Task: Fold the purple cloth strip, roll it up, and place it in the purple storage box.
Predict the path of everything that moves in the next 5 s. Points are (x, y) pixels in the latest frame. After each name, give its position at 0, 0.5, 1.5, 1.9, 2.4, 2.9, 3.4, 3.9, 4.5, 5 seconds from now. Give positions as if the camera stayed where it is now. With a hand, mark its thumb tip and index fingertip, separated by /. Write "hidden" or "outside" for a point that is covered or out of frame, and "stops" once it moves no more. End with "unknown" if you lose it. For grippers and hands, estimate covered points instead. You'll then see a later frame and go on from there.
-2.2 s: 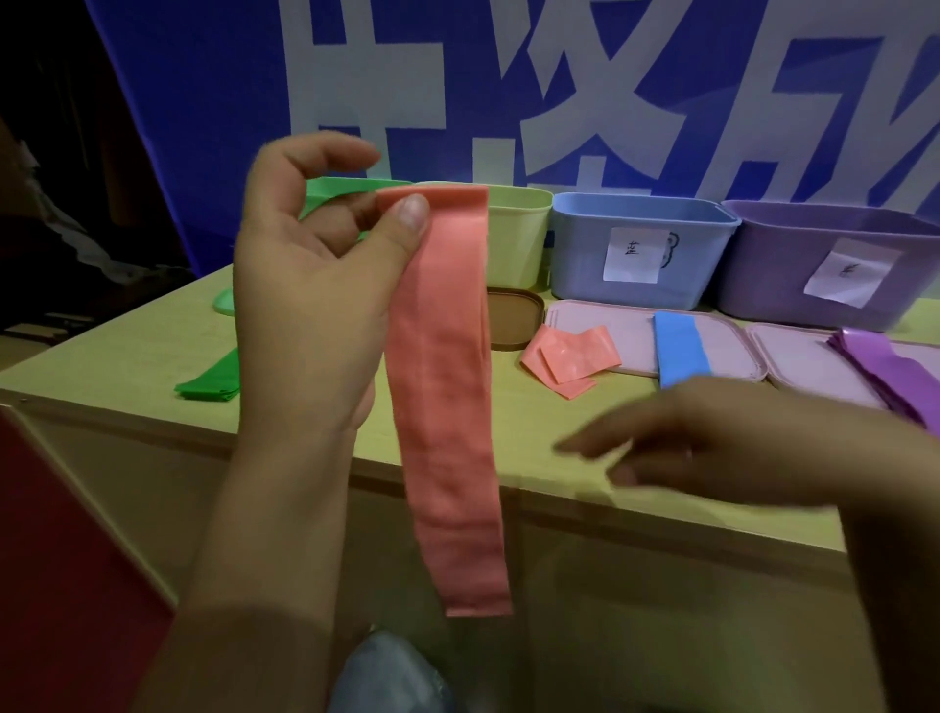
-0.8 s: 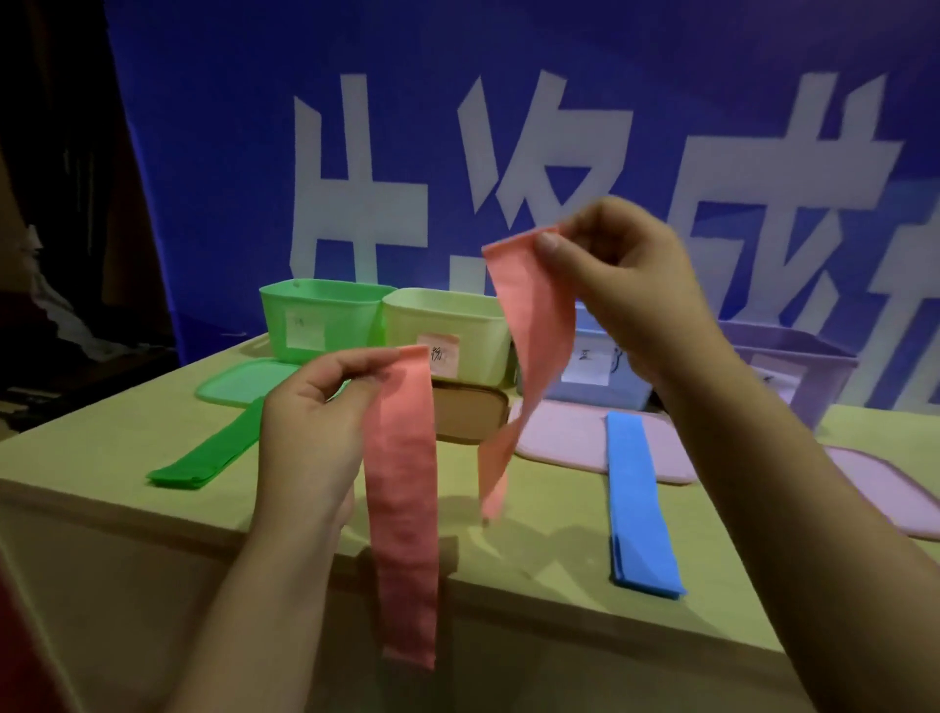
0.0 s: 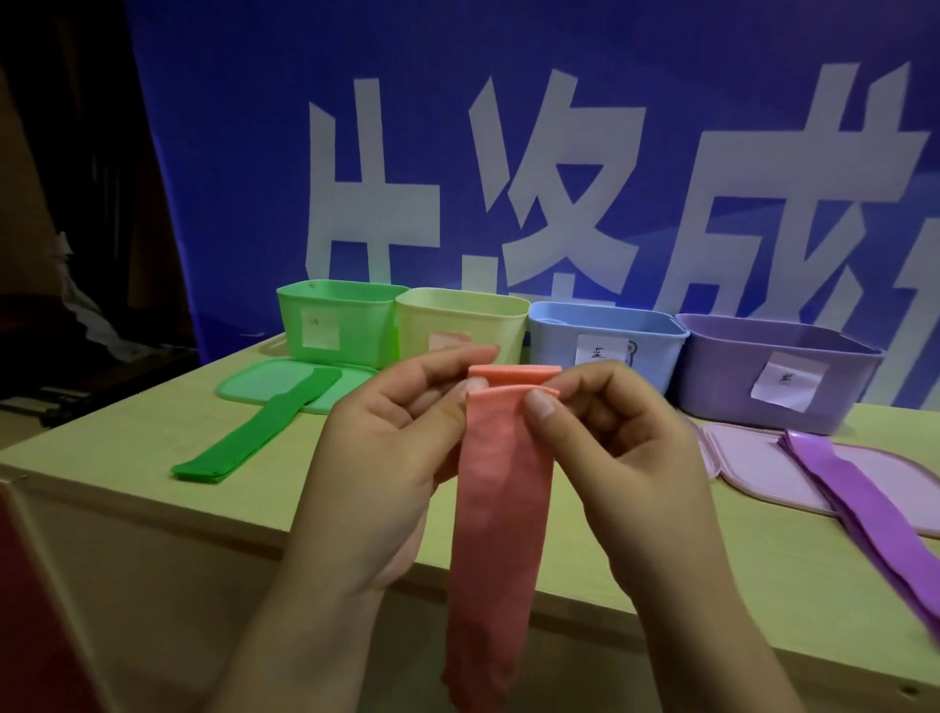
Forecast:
pink cloth strip: (463, 529) (462, 541) (455, 539) (509, 555) (516, 547) (515, 461) (511, 462) (505, 464) (467, 423) (453, 409)
pink cloth strip: (498, 544) (501, 546) (481, 544) (504, 556) (505, 546) (505, 459) (502, 461) (503, 464) (468, 424) (454, 409)
left hand: (483, 392)/(499, 345) (479, 404)/(504, 363) (490, 422)/(499, 393) (498, 431)/(496, 372) (532, 426)/(536, 407) (511, 312)/(519, 292) (522, 289)/(529, 269) (511, 290)/(523, 275) (476, 234)/(484, 227) (458, 219)/(459, 213)
right hand: (524, 399)/(531, 406) (529, 410)/(531, 412) (513, 421)/(517, 426) (529, 433)/(564, 422) (538, 429)/(582, 437) (551, 468)/(566, 464) (551, 459)/(529, 465) (531, 465)/(556, 450) (462, 562)/(432, 572) (443, 554)/(438, 551)

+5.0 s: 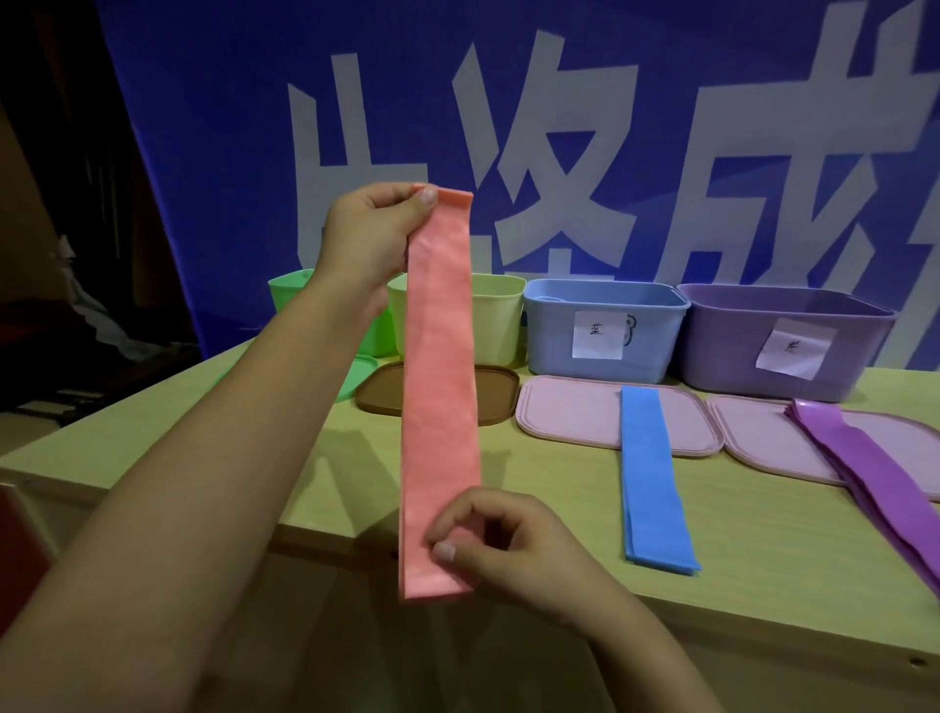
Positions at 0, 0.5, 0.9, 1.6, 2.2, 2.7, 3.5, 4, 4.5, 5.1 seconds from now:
pink cloth strip: (439, 394) (440, 404) (429, 415) (443, 421) (448, 443) stops
pink cloth strip: (439, 394) (440, 404) (429, 415) (443, 421) (448, 443) stops
purple cloth strip: (878, 478) (878, 478) (878, 478) (878, 478) (878, 478) (896, 535) outside (820, 437) (586, 543) (577, 577)
left hand: (432, 195)/(434, 189) (437, 303)/(435, 305) (454, 356)/(452, 355) (473, 364)/(463, 346) (758, 427)/(754, 394) (789, 403)/(800, 421) (911, 307)/(914, 304) (835, 232)/(840, 212) (587, 475)/(609, 420) (581, 494)/(576, 450)
right hand: (431, 541)/(424, 540) (424, 485)/(412, 484) (411, 475)/(401, 474) (405, 499)/(422, 479) (835, 420)/(840, 403) (851, 426)/(878, 440) outside/(934, 317) (881, 297)/(859, 280) (610, 445)/(621, 394) (597, 505)/(603, 468)

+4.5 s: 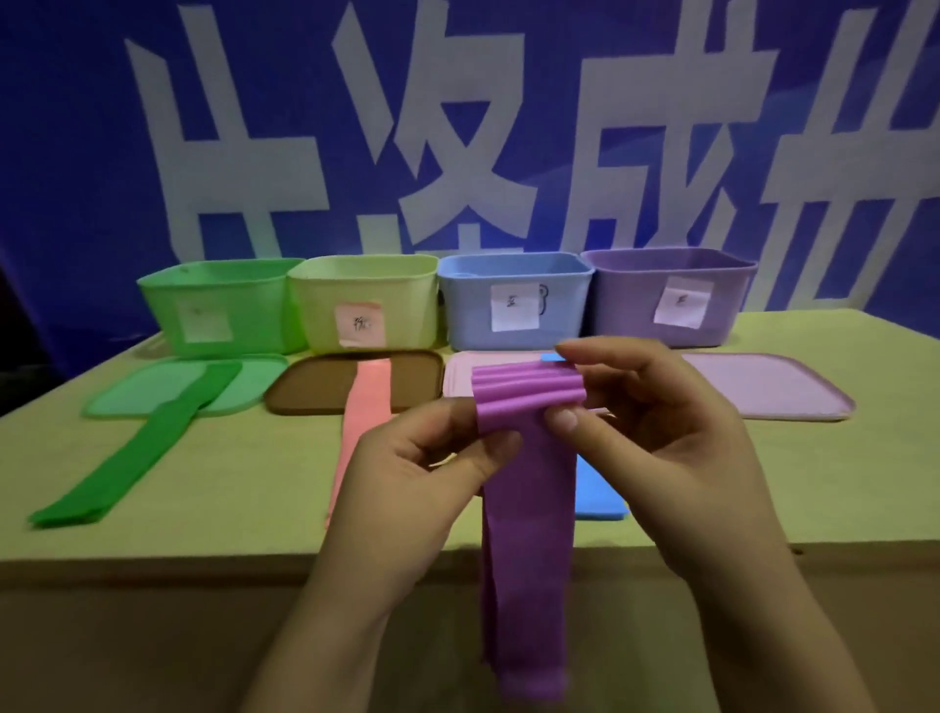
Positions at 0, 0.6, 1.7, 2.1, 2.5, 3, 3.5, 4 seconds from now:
purple cloth strip: (529, 515) (522, 546) (540, 560) (531, 576) (517, 564) (511, 563) (500, 595) (503, 586)
left hand: (523, 447)/(538, 389) (519, 467)/(509, 424) (525, 471)/(533, 437) (529, 475)/(543, 432) (520, 469)/(536, 429) (515, 452)/(542, 442) (482, 471)/(521, 496) (501, 456)/(545, 463)
right hand: (541, 414)/(548, 361) (535, 475)/(537, 437) (542, 473)/(555, 449) (539, 469)/(555, 455) (542, 469)/(527, 441) (550, 450)/(519, 435) (575, 495)/(516, 487) (551, 475)/(506, 476)

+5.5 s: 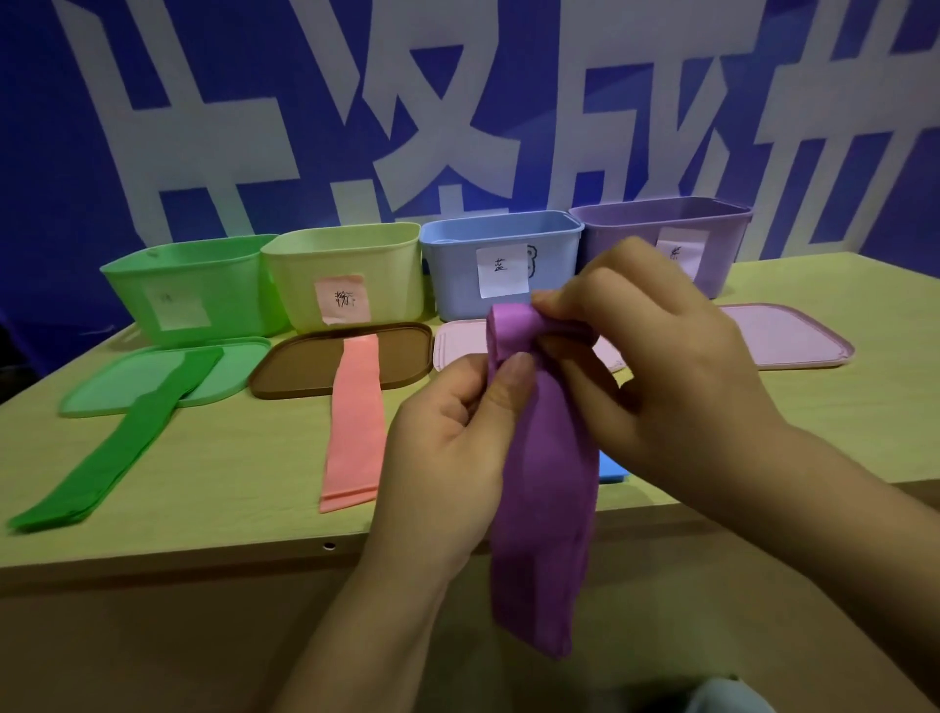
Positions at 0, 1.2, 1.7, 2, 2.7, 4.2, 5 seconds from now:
purple cloth strip: (546, 470) (514, 490) (501, 444) (522, 445) (533, 408) (528, 450) (546, 406)
left hand: (544, 356)/(561, 358) (514, 400)/(535, 363) (472, 403)/(496, 346) (492, 418)/(489, 374) (543, 390)/(541, 324) (549, 374)/(546, 324) (514, 396)/(520, 356)
right hand: (552, 324)/(546, 312) (539, 387)/(485, 345) (536, 330)/(491, 280) (545, 326)/(492, 287) (580, 301)/(535, 248) (537, 348)/(476, 299) (560, 296)/(525, 237)

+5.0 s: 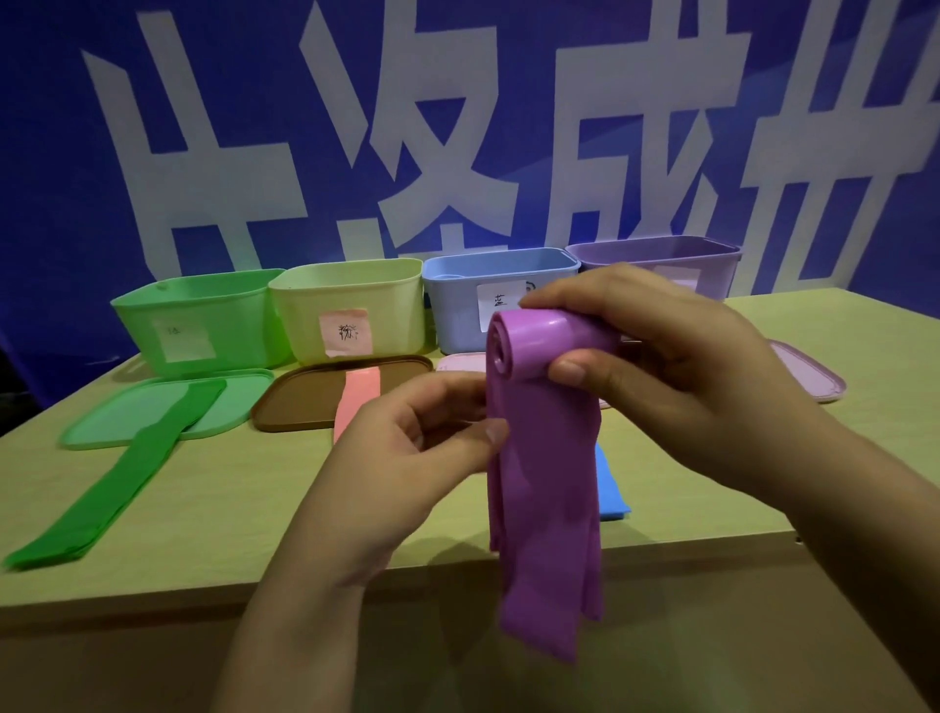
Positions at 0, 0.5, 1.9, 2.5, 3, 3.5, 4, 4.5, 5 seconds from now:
purple cloth strip: (546, 448) (562, 465) (545, 472) (552, 435) (559, 389) (542, 409) (541, 456) (534, 466) (528, 476)
left hand: (515, 438)/(521, 398) (558, 403)/(567, 369) (559, 414)/(566, 386) (528, 423)/(535, 390) (556, 436)/(548, 406) (553, 399)/(544, 370) (553, 418)/(556, 405) (568, 393)/(558, 382) (569, 429)/(558, 397)
right hand: (558, 347)/(526, 291) (543, 358)/(520, 299) (564, 402)/(521, 329) (581, 353)/(554, 279) (606, 293)/(601, 220) (568, 360)/(550, 283) (552, 367)/(539, 293) (547, 390)/(524, 322) (557, 386)/(519, 341)

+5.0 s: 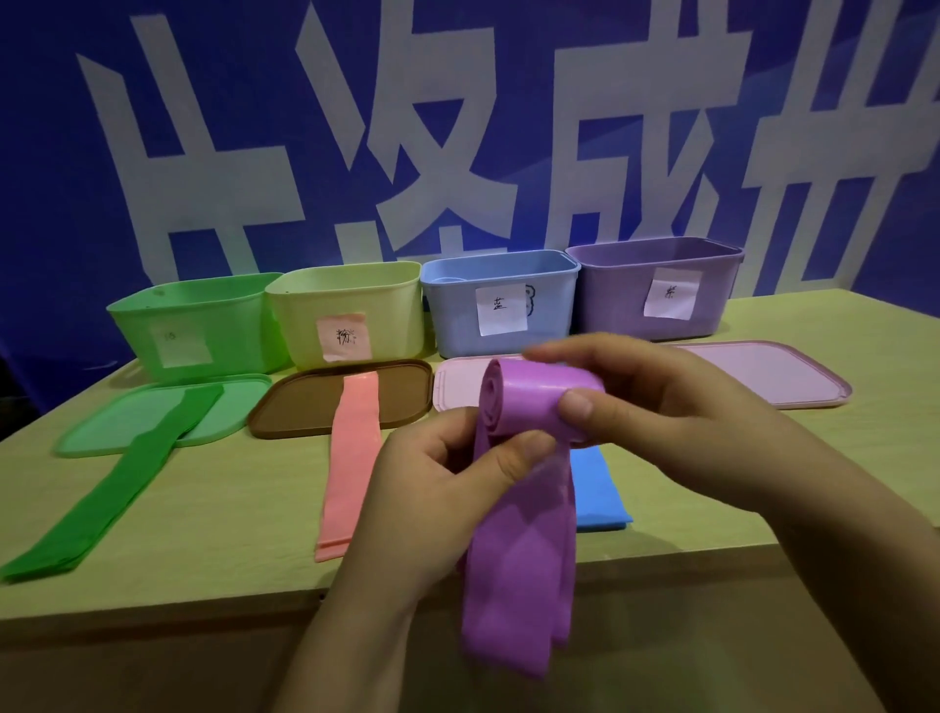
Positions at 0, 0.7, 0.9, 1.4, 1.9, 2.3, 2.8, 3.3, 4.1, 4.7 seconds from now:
purple cloth strip: (526, 492) (556, 381) (562, 403) (567, 396) (583, 395) (581, 386) (591, 390) (584, 383) (562, 452) (545, 459)
left hand: (568, 444)/(556, 409) (541, 421)/(534, 380) (567, 438)/(540, 436) (545, 469)/(522, 452) (549, 463)/(531, 425) (566, 439)/(525, 448) (538, 478)/(516, 426) (517, 470)/(523, 438) (566, 429)/(565, 412) (579, 418)/(561, 396)
right hand: (555, 399)/(517, 351) (595, 348)/(580, 288) (599, 341)/(592, 279) (627, 313)/(622, 263) (634, 308)/(617, 279) (635, 309)/(623, 263) (647, 308)/(653, 259) (658, 306)/(628, 270) (584, 396)/(569, 334) (542, 435)/(528, 376)

